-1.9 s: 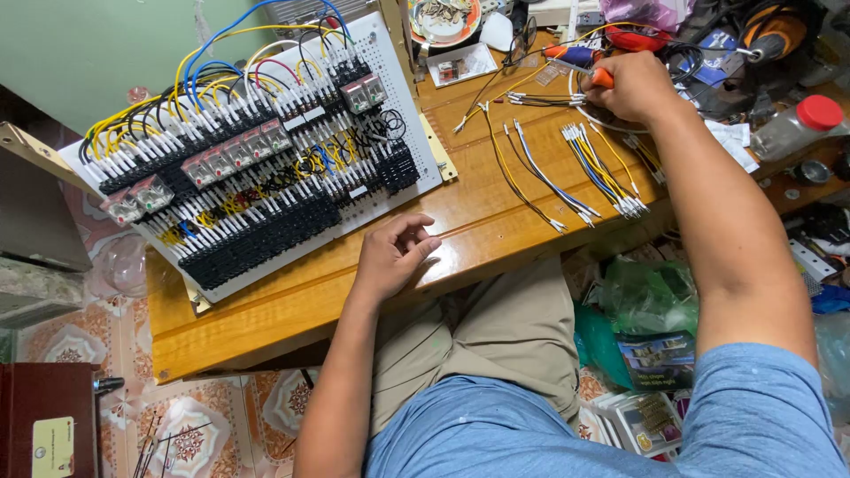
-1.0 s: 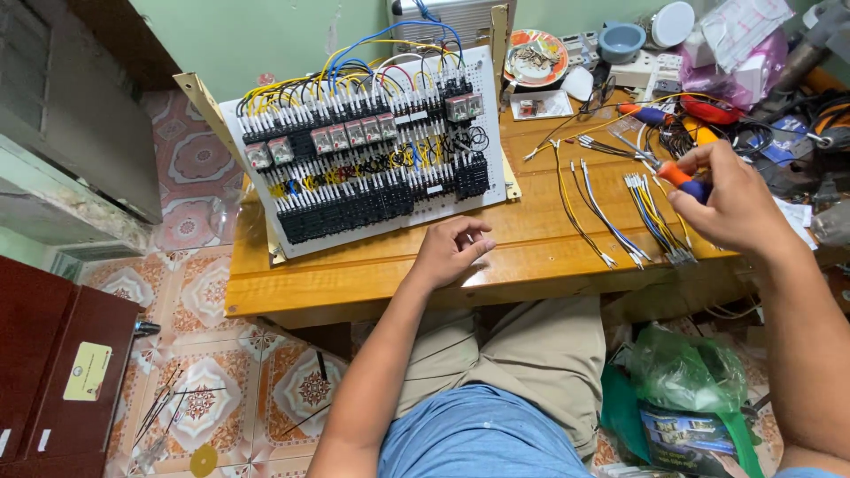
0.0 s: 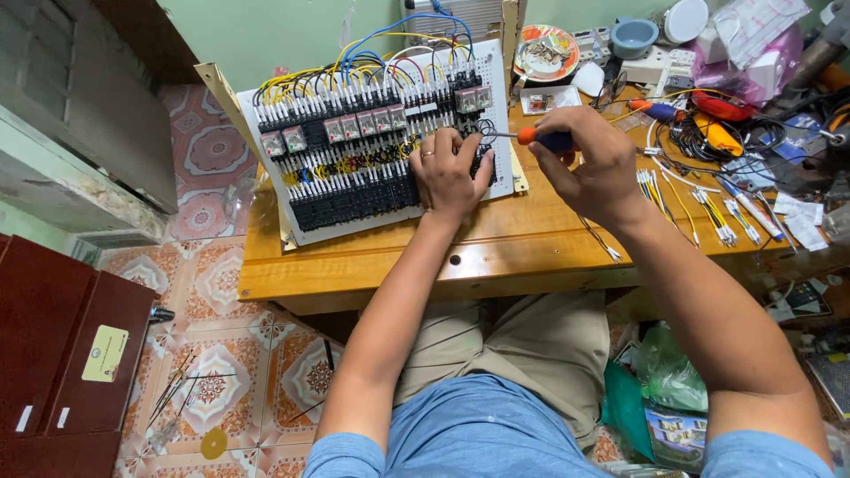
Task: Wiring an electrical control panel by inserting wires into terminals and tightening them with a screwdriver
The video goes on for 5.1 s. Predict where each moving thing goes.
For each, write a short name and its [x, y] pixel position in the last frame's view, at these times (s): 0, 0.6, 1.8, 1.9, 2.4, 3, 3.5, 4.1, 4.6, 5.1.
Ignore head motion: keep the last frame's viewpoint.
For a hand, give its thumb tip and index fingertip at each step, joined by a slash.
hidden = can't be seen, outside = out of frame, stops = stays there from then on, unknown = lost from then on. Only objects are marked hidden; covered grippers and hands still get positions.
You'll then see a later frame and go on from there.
orange and blue screwdriver: [530, 135] [513, 161] [496, 168] stops
left hand: [487, 151]/[475, 140] [482, 148]/[473, 150] [469, 158]/[485, 131] [469, 159]/[485, 130] stops
right hand: [532, 141]/[536, 133] [514, 164]/[517, 165] [503, 180]/[498, 174] [508, 178]/[492, 174] [509, 187]/[496, 184] [504, 183]/[505, 171] [499, 181]/[502, 155] stops

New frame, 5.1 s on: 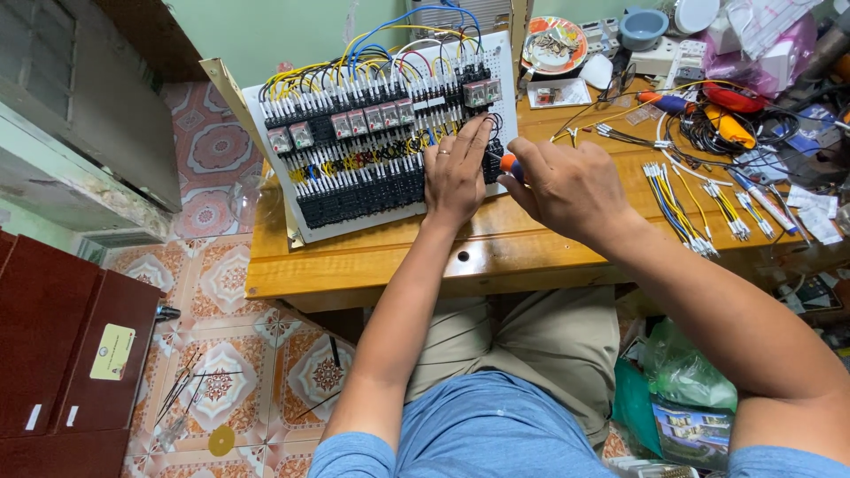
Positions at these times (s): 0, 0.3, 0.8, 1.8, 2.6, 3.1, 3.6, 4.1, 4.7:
orange and blue screwdriver: [510, 162] [508, 166] [540, 182] [546, 227] [538, 244] stops
short black wire with white ends: hidden hidden hidden [518, 180] [486, 210] stops
left hand: [473, 157]/[491, 119] [474, 157]/[491, 119] [473, 152]/[489, 124] [510, 188]/[522, 186] [482, 209]/[469, 185] [476, 194]/[476, 198] [467, 190]/[473, 201] [468, 191]/[469, 199] [465, 192]/[466, 198]
right hand: [510, 175]/[514, 145] [509, 175]/[512, 155] [536, 145]/[545, 157] [532, 179]/[526, 184] [498, 228]/[503, 225] [496, 225]/[502, 224] [496, 224]/[500, 223] [507, 215]/[510, 218] [502, 219]/[509, 225]

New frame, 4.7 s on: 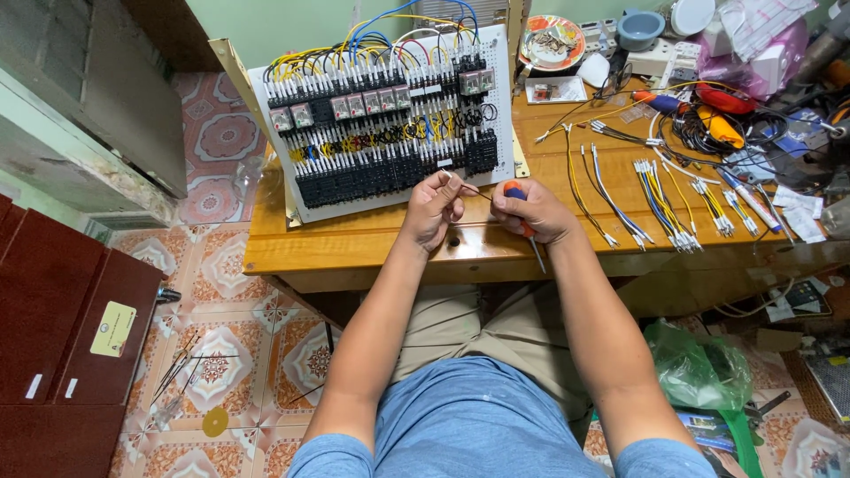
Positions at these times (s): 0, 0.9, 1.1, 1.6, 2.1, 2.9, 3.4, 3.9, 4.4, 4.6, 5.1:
short black wire with white ends: [478, 193] [478, 191] [478, 190] [474, 186] [467, 182] [470, 179] [464, 181] stops
right hand: [493, 201]/[499, 208] [488, 201]/[493, 202] [489, 198]/[495, 200] [489, 197]/[492, 198] [490, 199]/[489, 195] [496, 190]/[498, 192] [492, 192]/[496, 194] [491, 198]/[492, 199] [489, 198]/[490, 200] [488, 198]/[491, 200] [498, 181]/[496, 183]

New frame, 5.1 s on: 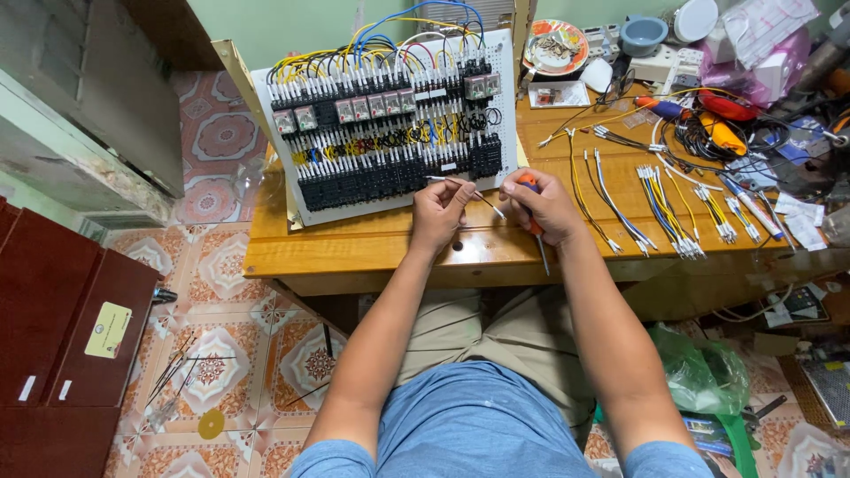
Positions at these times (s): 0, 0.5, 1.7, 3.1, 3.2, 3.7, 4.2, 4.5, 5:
orange and blue screwdriver: [535, 224] [507, 191] [701, 125] [639, 111] [631, 116] [521, 101] [501, 93] [489, 99] hidden
left hand: [474, 182]/[475, 188] [477, 185]/[476, 196] [504, 216]/[496, 216] [502, 215]/[495, 214] [499, 207]/[494, 204] [476, 121]/[475, 117] [482, 122]/[478, 119] [485, 126]/[478, 118] [486, 122]/[479, 126]
right hand: [504, 185]/[501, 186] [484, 205]/[482, 194] [688, 136]/[681, 129] [629, 133]/[630, 110] [607, 143]/[621, 121] [524, 112]/[523, 100] [505, 104]/[501, 95] [487, 113]/[494, 106] [487, 97]/[479, 83]

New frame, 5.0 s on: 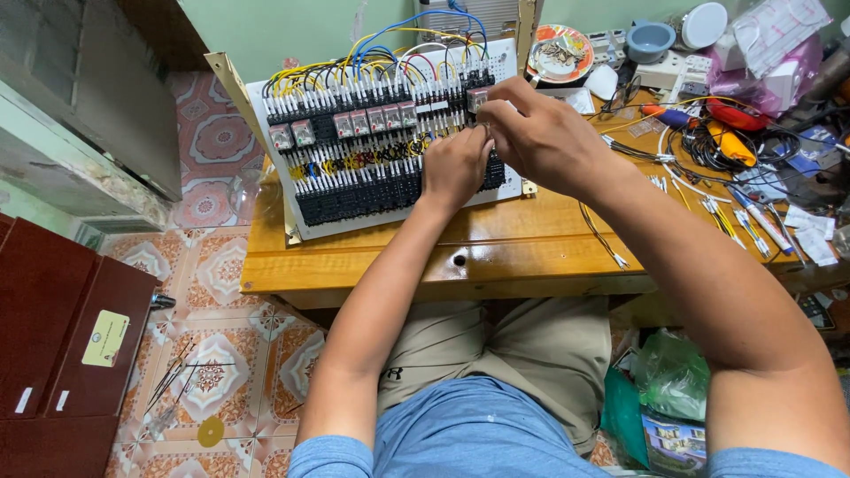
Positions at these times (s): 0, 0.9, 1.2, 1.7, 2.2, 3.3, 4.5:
orange and blue screwdriver: hidden hidden hidden [494, 121] [495, 118] [497, 120] [519, 131]
right hand: [492, 122]/[484, 109] [503, 146]/[487, 139] [493, 135]/[502, 130] [501, 136]/[496, 106] [494, 118]/[503, 96] [490, 127]/[502, 99] [523, 127]/[538, 124]

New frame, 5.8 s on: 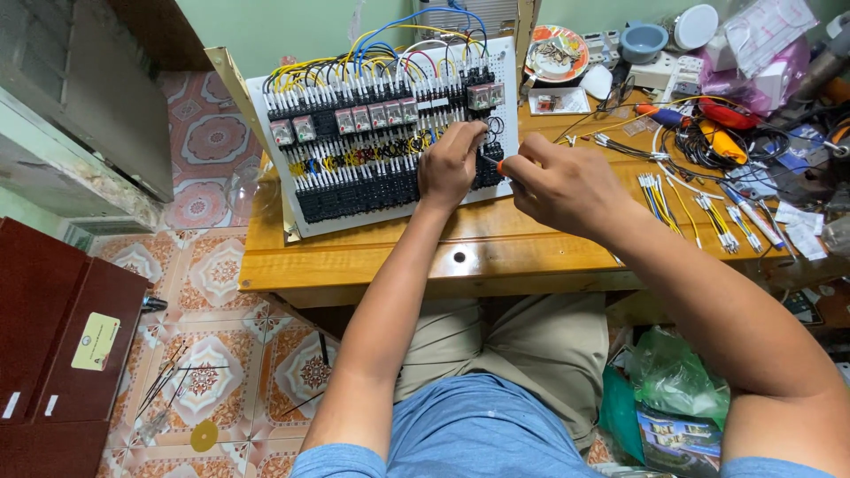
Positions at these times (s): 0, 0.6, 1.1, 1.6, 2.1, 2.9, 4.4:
right hand: [513, 181]/[515, 170] [509, 182]/[509, 170] [525, 185]/[516, 177] [512, 183]/[514, 186] [503, 183]/[516, 167] [501, 174]/[506, 149] [510, 175]/[502, 141]

